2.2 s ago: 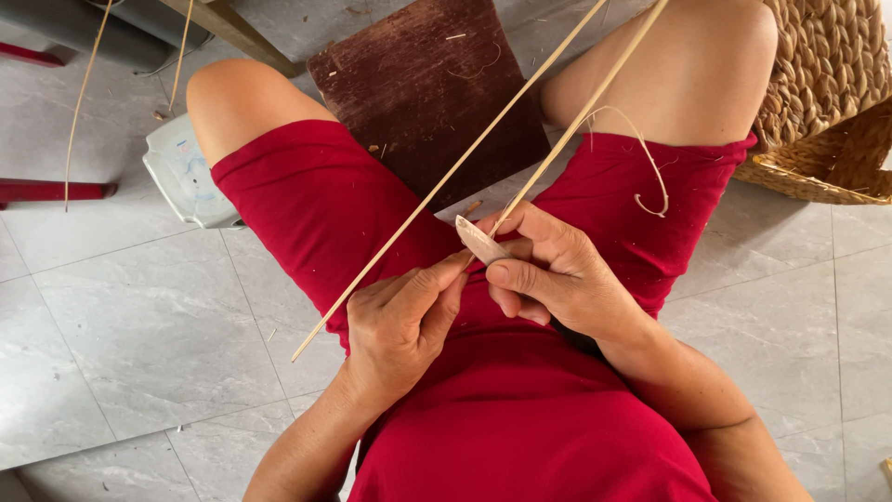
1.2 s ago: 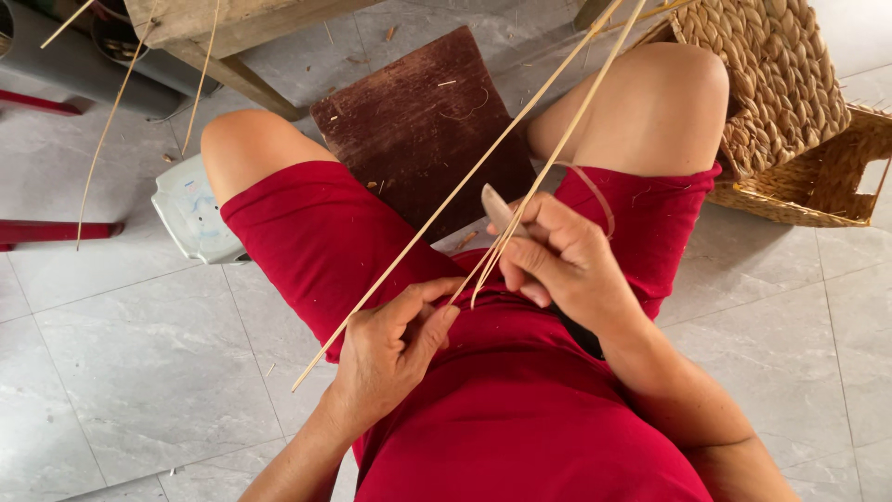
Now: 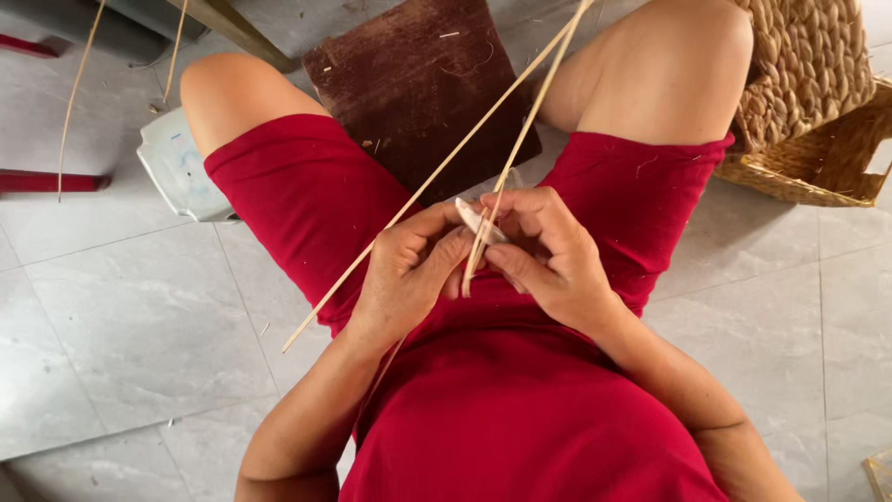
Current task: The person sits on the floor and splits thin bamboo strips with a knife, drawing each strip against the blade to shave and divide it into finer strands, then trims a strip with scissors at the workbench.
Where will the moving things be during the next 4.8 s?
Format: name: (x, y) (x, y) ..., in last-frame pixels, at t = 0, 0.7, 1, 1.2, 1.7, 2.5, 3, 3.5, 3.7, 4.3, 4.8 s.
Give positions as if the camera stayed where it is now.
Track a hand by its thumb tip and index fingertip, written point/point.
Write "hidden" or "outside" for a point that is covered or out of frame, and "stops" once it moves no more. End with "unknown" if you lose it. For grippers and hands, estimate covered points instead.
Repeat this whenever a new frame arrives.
black-handled knife: (488, 230) (496, 250) (505, 240) (505, 242) (499, 224) (543, 162) (511, 190) (507, 183) (509, 185) (600, 119) (642, 103)
thin bamboo strip: (513, 156) (506, 138) (500, 146) (500, 150) (500, 160) (530, 174) (510, 180) (505, 179) (501, 180) (534, 167) (539, 175)
left hand: (470, 231)/(493, 225) (465, 214)/(493, 190) (461, 196)/(491, 192) (470, 193)/(495, 191) (460, 225)/(481, 221) (455, 290)/(457, 302) (444, 270)/(455, 253) (473, 222)/(475, 242) (459, 237)/(461, 257) (406, 283)/(417, 294) (361, 329)/(363, 332)
right hand: (490, 250)/(491, 204) (504, 272)/(491, 209) (523, 257)/(495, 208) (520, 259)/(493, 206) (494, 247)/(496, 189) (535, 184)/(539, 143) (509, 208)/(509, 170) (508, 206)/(510, 163) (506, 203)/(507, 164) (586, 138)/(597, 102) (631, 118)/(643, 82)

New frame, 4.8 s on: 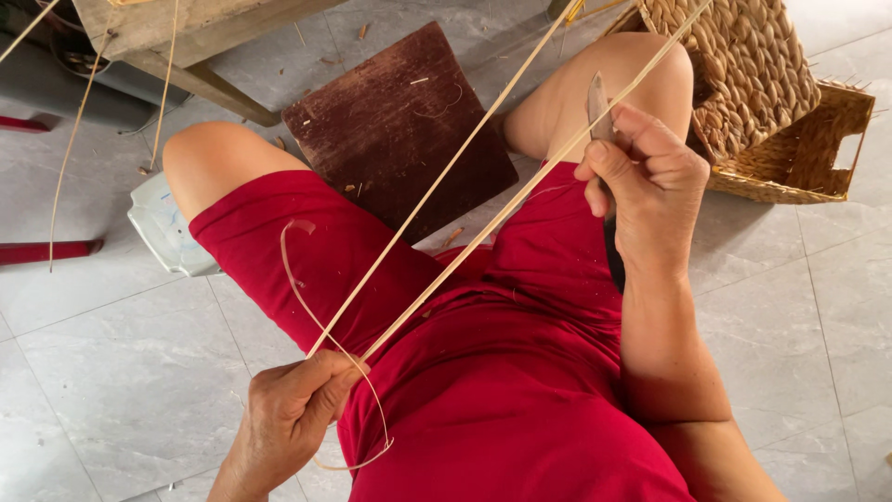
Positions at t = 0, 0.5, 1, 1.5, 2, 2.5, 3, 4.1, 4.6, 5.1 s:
black-handled knife: (602, 128) (591, 138) (536, 163) (522, 175) (516, 177) (513, 174) (512, 177) (642, 201) (509, 219) (434, 99)
thin bamboo strip: (513, 204) (511, 202) (515, 185) (502, 190) (500, 186) (500, 183) (502, 190) (213, 246) (233, 101) outside
left hand: (355, 371)/(357, 372) (312, 300)/(285, 251) (490, 225)/(496, 207) (474, 235)/(478, 220) (485, 210)/(475, 204) (491, 205)/(482, 210) (485, 227)/(481, 238) (51, 45)/(73, 67) unknown
right hand: (593, 143)/(600, 109) (582, 155)/(586, 125) (530, 182)/(535, 153) (513, 195)/(539, 158) (508, 196)/(529, 160) (506, 193)/(520, 162) (509, 192)/(516, 162) (643, 108)/(634, 112) (518, 194)/(436, 170) outside

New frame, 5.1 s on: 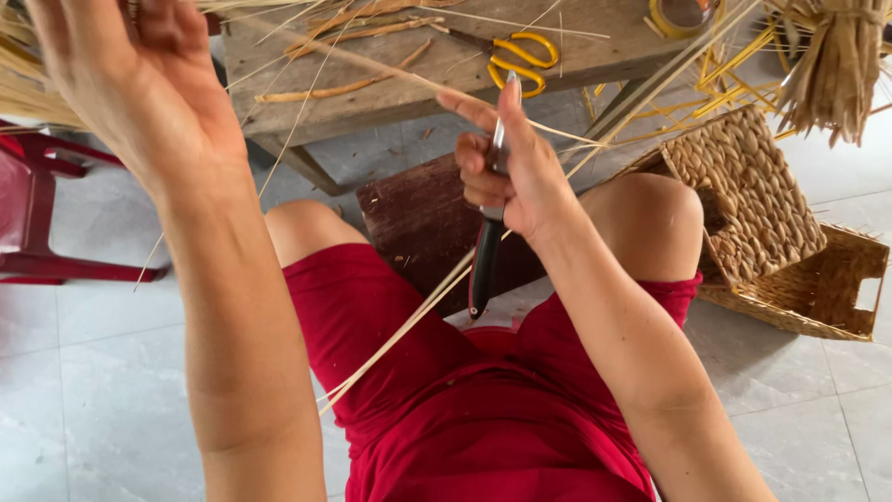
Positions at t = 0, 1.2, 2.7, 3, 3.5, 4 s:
black-handled knife: (495, 202) (546, 72) (703, 116) (703, 116) (703, 116) hidden
thin bamboo strip: (390, 72) (443, 107) (433, 111) (403, 86) (417, 101) (389, 64)
yellow-handled scissors: (502, 52) (502, 52) (502, 52) (502, 52) (496, 54) (533, 58)
right hand: (513, 64)/(432, 84) outside/(508, 28) (731, 105)/(731, 109) (512, 77)/(498, 53) (492, 47)/(484, 24) (534, 92)/(525, 32)

